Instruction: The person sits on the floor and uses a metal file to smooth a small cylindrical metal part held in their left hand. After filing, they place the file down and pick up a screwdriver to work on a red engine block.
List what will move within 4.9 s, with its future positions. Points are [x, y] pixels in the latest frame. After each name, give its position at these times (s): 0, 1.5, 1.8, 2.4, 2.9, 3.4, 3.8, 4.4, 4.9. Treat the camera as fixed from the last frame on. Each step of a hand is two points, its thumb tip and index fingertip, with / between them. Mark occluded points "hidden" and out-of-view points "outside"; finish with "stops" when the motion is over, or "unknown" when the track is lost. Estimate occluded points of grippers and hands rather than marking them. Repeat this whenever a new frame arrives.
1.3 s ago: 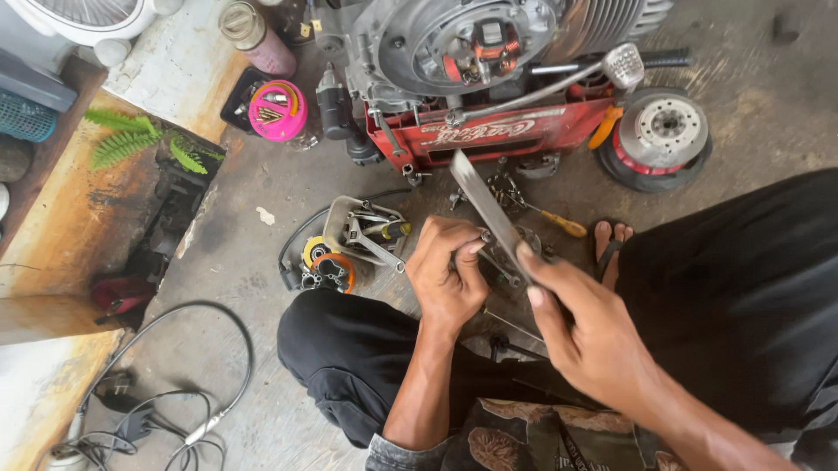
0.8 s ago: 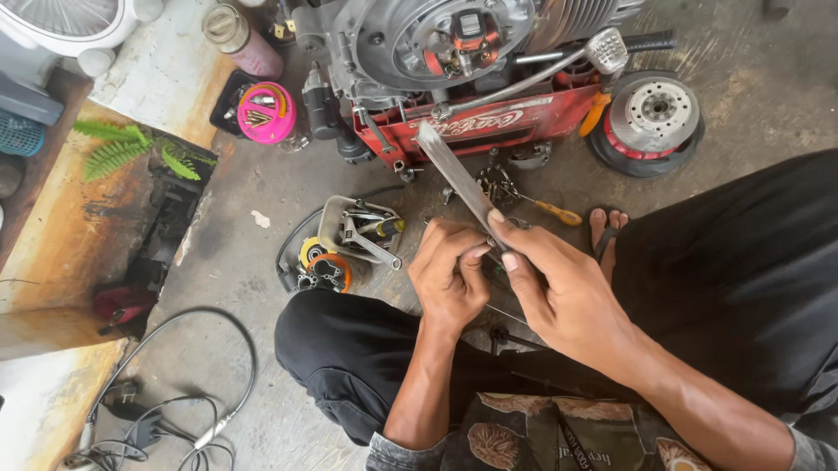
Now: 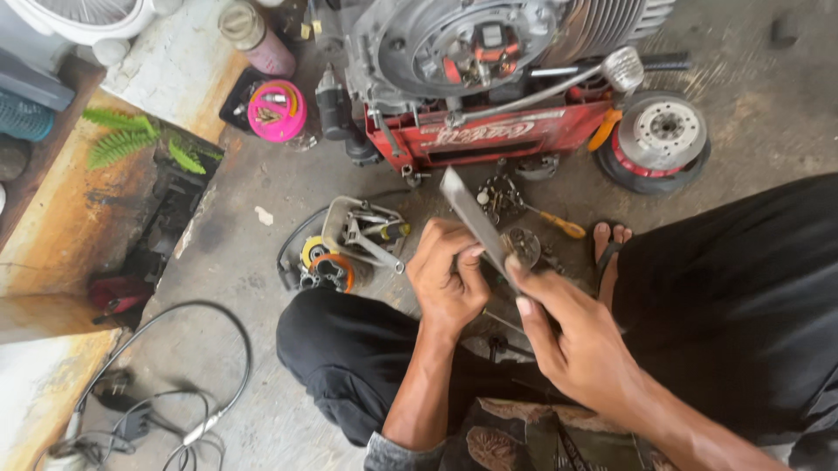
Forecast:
metal file with yellow and black handle: [495, 249] [489, 232] [492, 218] [511, 236] [514, 234] [495, 218] [533, 198] [496, 235] [512, 245]
small cylindrical metal screw: [482, 249] hidden [498, 256] [491, 248] [486, 241] [503, 257] [491, 269] [485, 284] [494, 289]
left hand: [471, 244]/[482, 247] [459, 241]/[470, 251] [481, 260]/[491, 258] [481, 253]/[491, 252] [466, 242]/[479, 244] [488, 252]/[500, 259] [476, 268]/[489, 265] [477, 276]/[488, 279] [480, 284]/[496, 280]
right hand: [522, 306]/[509, 262] [506, 287]/[491, 246] [515, 260]/[495, 220] [527, 295]/[507, 256] [542, 299]/[523, 257] [519, 271]/[498, 224] [528, 272]/[511, 235] [494, 286]/[501, 283] [513, 277]/[495, 268]

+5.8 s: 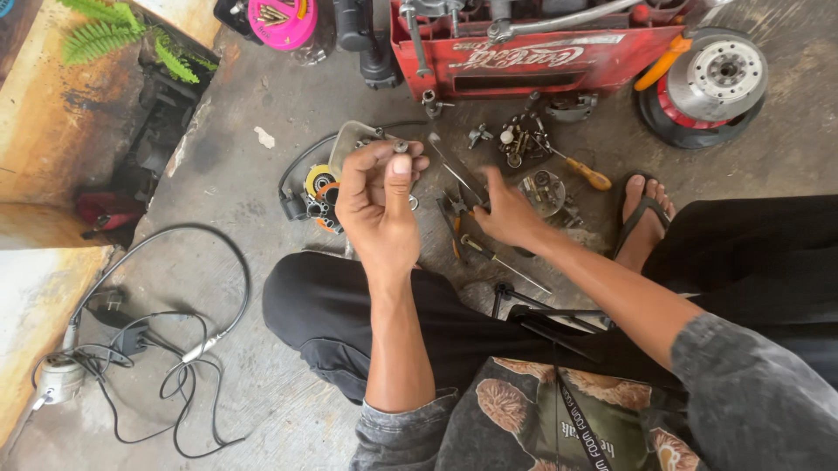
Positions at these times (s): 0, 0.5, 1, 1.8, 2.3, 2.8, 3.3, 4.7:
metal file with yellow and black handle: [465, 177] [397, 162] [392, 165] [409, 173] stops
small cylindrical metal screw: [401, 149] [333, 172] [363, 175] [419, 153] [451, 152] [506, 146] [500, 143] [505, 157]
small dark metal fitting: hidden hidden hidden hidden [586, 143] [565, 242] [591, 214] [510, 208]
left hand: [401, 156]/[399, 148] [342, 179]/[330, 175] [370, 184]/[354, 180] [422, 163]/[412, 160] [455, 164]/[446, 160] [507, 153]/[501, 146] [500, 151]/[496, 144] [504, 165]/[499, 158]
right hand: [472, 212]/[477, 175] [427, 188]/[416, 182] [394, 173]/[399, 172] [477, 238]/[478, 234] [584, 144]/[573, 139] [561, 251]/[567, 246] [579, 208]/[588, 206] [519, 229]/[515, 204]

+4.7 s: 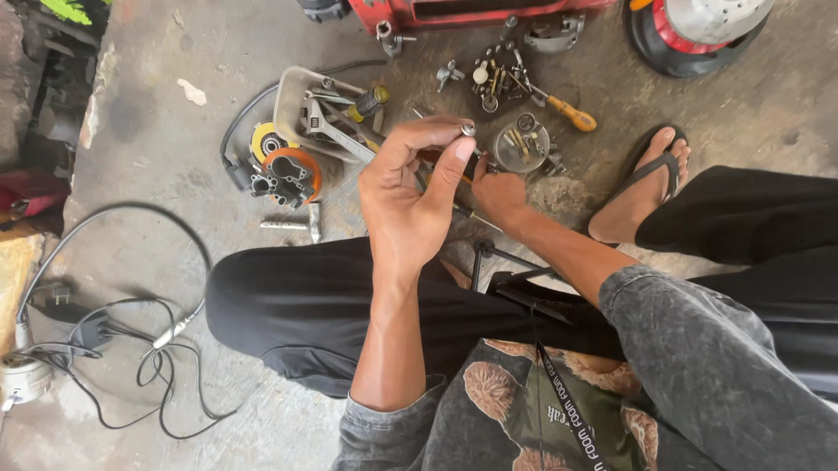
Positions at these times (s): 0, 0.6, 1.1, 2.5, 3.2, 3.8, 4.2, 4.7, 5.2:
small cylindrical metal screw: [467, 130] [473, 136] [477, 138] [482, 113] [488, 109] [494, 108] [489, 117] [467, 131] [434, 135]
small dark metal fitting: [482, 160] [527, 136] [574, 110] [539, 99] [542, 109] [577, 76] hidden hidden hidden
left hand: [467, 140]/[461, 131] [470, 146]/[464, 136] [479, 146]/[470, 136] [484, 122]/[476, 113] [488, 118]/[483, 109] [493, 122]/[488, 116] [487, 126]/[481, 116] [466, 141]/[460, 131] [438, 143]/[432, 146]
right hand: [492, 182]/[487, 155] [486, 176]/[487, 166] [570, 114]/[575, 108] [540, 114]/[545, 92] [542, 114]/[544, 107] [571, 81]/[566, 76] [513, 161]/[518, 152] [501, 163]/[513, 159] [463, 175]/[463, 167]

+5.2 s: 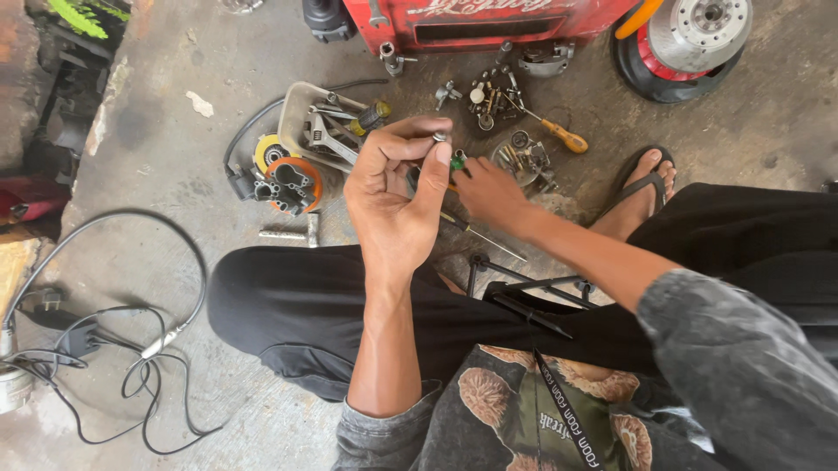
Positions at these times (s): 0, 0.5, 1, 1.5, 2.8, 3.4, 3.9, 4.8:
small cylindrical metal screw: [440, 136] [366, 143] [422, 114] [453, 100] [481, 63] outside outside outside
green and black handled screwdriver: [458, 162] [443, 154] [532, 148] [576, 173] [591, 159] [501, 32] [499, 6] [495, 7]
left hand: [444, 144]/[438, 146] [375, 147]/[377, 133] [406, 109]/[434, 104] [431, 103]/[452, 83] [467, 63]/[483, 48] outside outside outside
right hand: [462, 188]/[462, 181] [447, 175]/[456, 164] [531, 171]/[523, 134] [578, 200]/[571, 171] [584, 182]/[574, 146] [491, 50]/[496, 21] [485, 29]/outside [506, 9]/[481, 31]

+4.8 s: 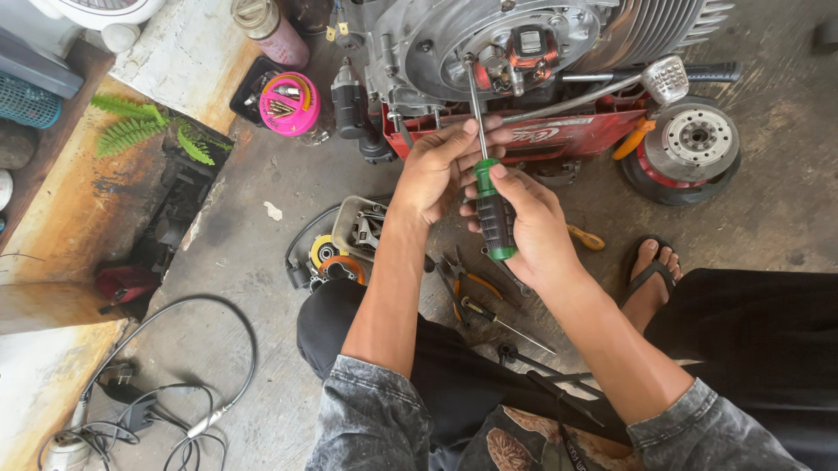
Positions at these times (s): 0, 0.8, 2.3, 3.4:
left hand: [481, 119]/[495, 120] [485, 121]/[495, 128] [496, 165]/[497, 148] [496, 159]/[505, 141]
right hand: [494, 167]/[480, 177] [496, 176]/[466, 193] [500, 186]/[470, 206] [499, 187]/[468, 209]

